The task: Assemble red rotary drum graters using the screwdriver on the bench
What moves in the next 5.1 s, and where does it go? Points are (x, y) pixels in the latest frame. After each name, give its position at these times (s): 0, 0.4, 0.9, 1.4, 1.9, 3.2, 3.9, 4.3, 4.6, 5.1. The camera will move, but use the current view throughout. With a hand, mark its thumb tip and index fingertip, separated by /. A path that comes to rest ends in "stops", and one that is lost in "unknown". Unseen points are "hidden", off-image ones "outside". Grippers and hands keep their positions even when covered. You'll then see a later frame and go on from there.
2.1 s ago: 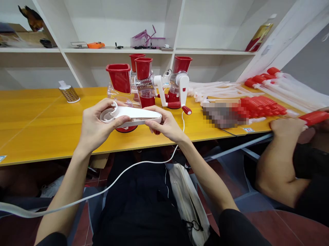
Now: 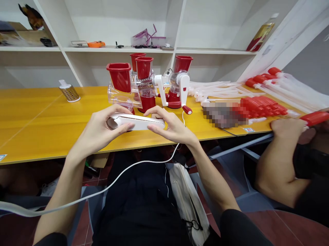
white crank handle with red grip: (136, 122) (141, 128) (139, 122) (139, 122) (140, 121) (141, 133) stops
left hand: (138, 126)/(130, 117) (145, 131)/(141, 124) (142, 132)/(139, 107) (142, 130)/(140, 109) (144, 135)/(137, 100) (147, 136)/(143, 104) (151, 138)/(141, 104) (151, 140)/(143, 106) (150, 139)/(144, 110) (150, 137)/(145, 114)
right hand: (146, 126)/(144, 119) (138, 136)/(144, 132) (139, 132)/(143, 129) (138, 131)/(142, 128) (139, 130)/(139, 129) (139, 128)/(135, 139) (143, 123)/(138, 112) (142, 129)/(138, 115) (140, 133)/(139, 116) (142, 132)/(141, 119)

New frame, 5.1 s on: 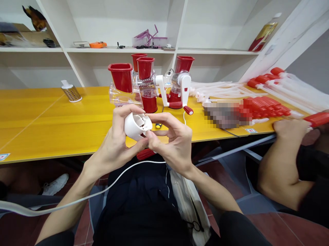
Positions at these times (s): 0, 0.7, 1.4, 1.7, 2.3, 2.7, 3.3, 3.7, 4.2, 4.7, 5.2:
white crank handle with red grip: (143, 133) (143, 133) (144, 133) (145, 133) (140, 129) (138, 128) (137, 127) (138, 126) (135, 124) (135, 124) (126, 121)
left hand: (151, 137)/(147, 114) (152, 141)/(146, 115) (152, 138)/(146, 113) (151, 137)/(144, 113) (148, 137)/(136, 106) (142, 133)/(133, 100) (145, 128)/(135, 107) (144, 135)/(134, 104) (143, 137)/(134, 109) (145, 136)/(133, 110) (121, 120)/(123, 101)
right hand: (143, 132)/(142, 119) (143, 132)/(144, 120) (143, 129)/(143, 120) (144, 129)/(143, 121) (143, 121)/(142, 110) (140, 128)/(136, 137) (134, 136)/(130, 127) (133, 137)/(129, 124) (133, 136)/(131, 127) (132, 137)/(130, 122) (132, 138)/(136, 129)

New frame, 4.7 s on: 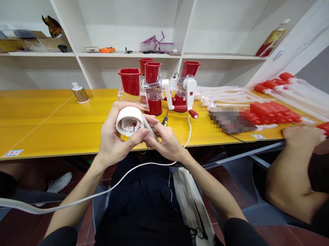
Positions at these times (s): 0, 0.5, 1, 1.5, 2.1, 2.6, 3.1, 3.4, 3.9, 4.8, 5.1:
white crank handle with red grip: (143, 126) (135, 123) (135, 121) (134, 118) (136, 118) (131, 117) (129, 117) (137, 120) (140, 118) (149, 122) (146, 124)
left hand: (154, 137)/(143, 113) (133, 121)/(134, 103) (147, 131)/(150, 120) (148, 120)/(147, 116) (146, 115)/(140, 111) (150, 120)/(143, 115) (149, 128)/(147, 116) (151, 126)/(156, 117) (161, 125)/(155, 120) (165, 128)/(159, 117) (163, 129)/(157, 120)
right hand: (140, 138)/(137, 124) (140, 139)/(143, 131) (140, 139)/(143, 132) (146, 132)/(142, 135) (152, 118)/(156, 135) (144, 131)/(145, 140) (143, 135)/(139, 138) (143, 134)/(140, 142) (138, 131)/(139, 135) (144, 126)/(138, 125) unknown

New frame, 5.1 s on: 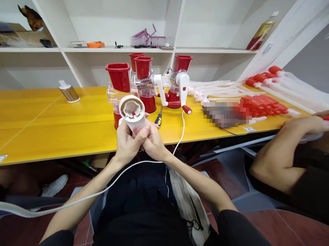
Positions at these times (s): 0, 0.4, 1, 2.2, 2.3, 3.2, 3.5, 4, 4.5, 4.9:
white crank handle with red grip: (136, 122) (137, 123) (135, 121) (143, 117) (143, 117) (143, 116) stops
left hand: (154, 127)/(148, 118) (144, 117)/(141, 104) (144, 123)/(138, 105) (147, 130)/(135, 115) (145, 127)/(135, 115) (139, 118)/(137, 112) stops

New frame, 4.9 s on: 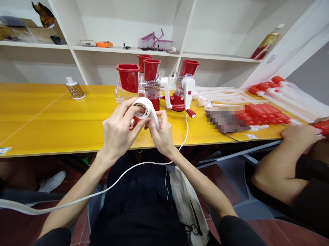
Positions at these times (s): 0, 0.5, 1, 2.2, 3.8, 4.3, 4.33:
white crank handle with red grip: (151, 114) (151, 113) (151, 132) (156, 129) (168, 141) (144, 119) (144, 119)
left hand: (146, 117)/(144, 111) (148, 116)/(143, 111) (146, 115)/(149, 111) (147, 117)/(150, 118) (163, 145)/(158, 111) (151, 124)/(138, 102) (152, 125)/(143, 105)
right hand: (146, 118)/(150, 118) (145, 119)/(149, 118) (154, 124)/(141, 126) (163, 119)/(152, 136) unknown

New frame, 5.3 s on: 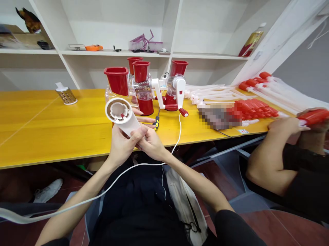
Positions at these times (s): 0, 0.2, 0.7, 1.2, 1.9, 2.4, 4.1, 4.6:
white crank handle with red grip: (127, 122) (128, 127) (125, 129) (122, 119) (122, 118) (131, 116) (152, 107) (151, 118)
metal grater drum with white ends: (66, 94) (66, 94) (66, 94) (66, 94) (66, 94) (66, 94) hidden (81, 101)
left hand: (150, 128)/(143, 117) (146, 125)/(147, 129) (143, 126)/(143, 130) (134, 117)/(142, 121) (134, 113)/(134, 115) (137, 115)/(134, 112) unknown

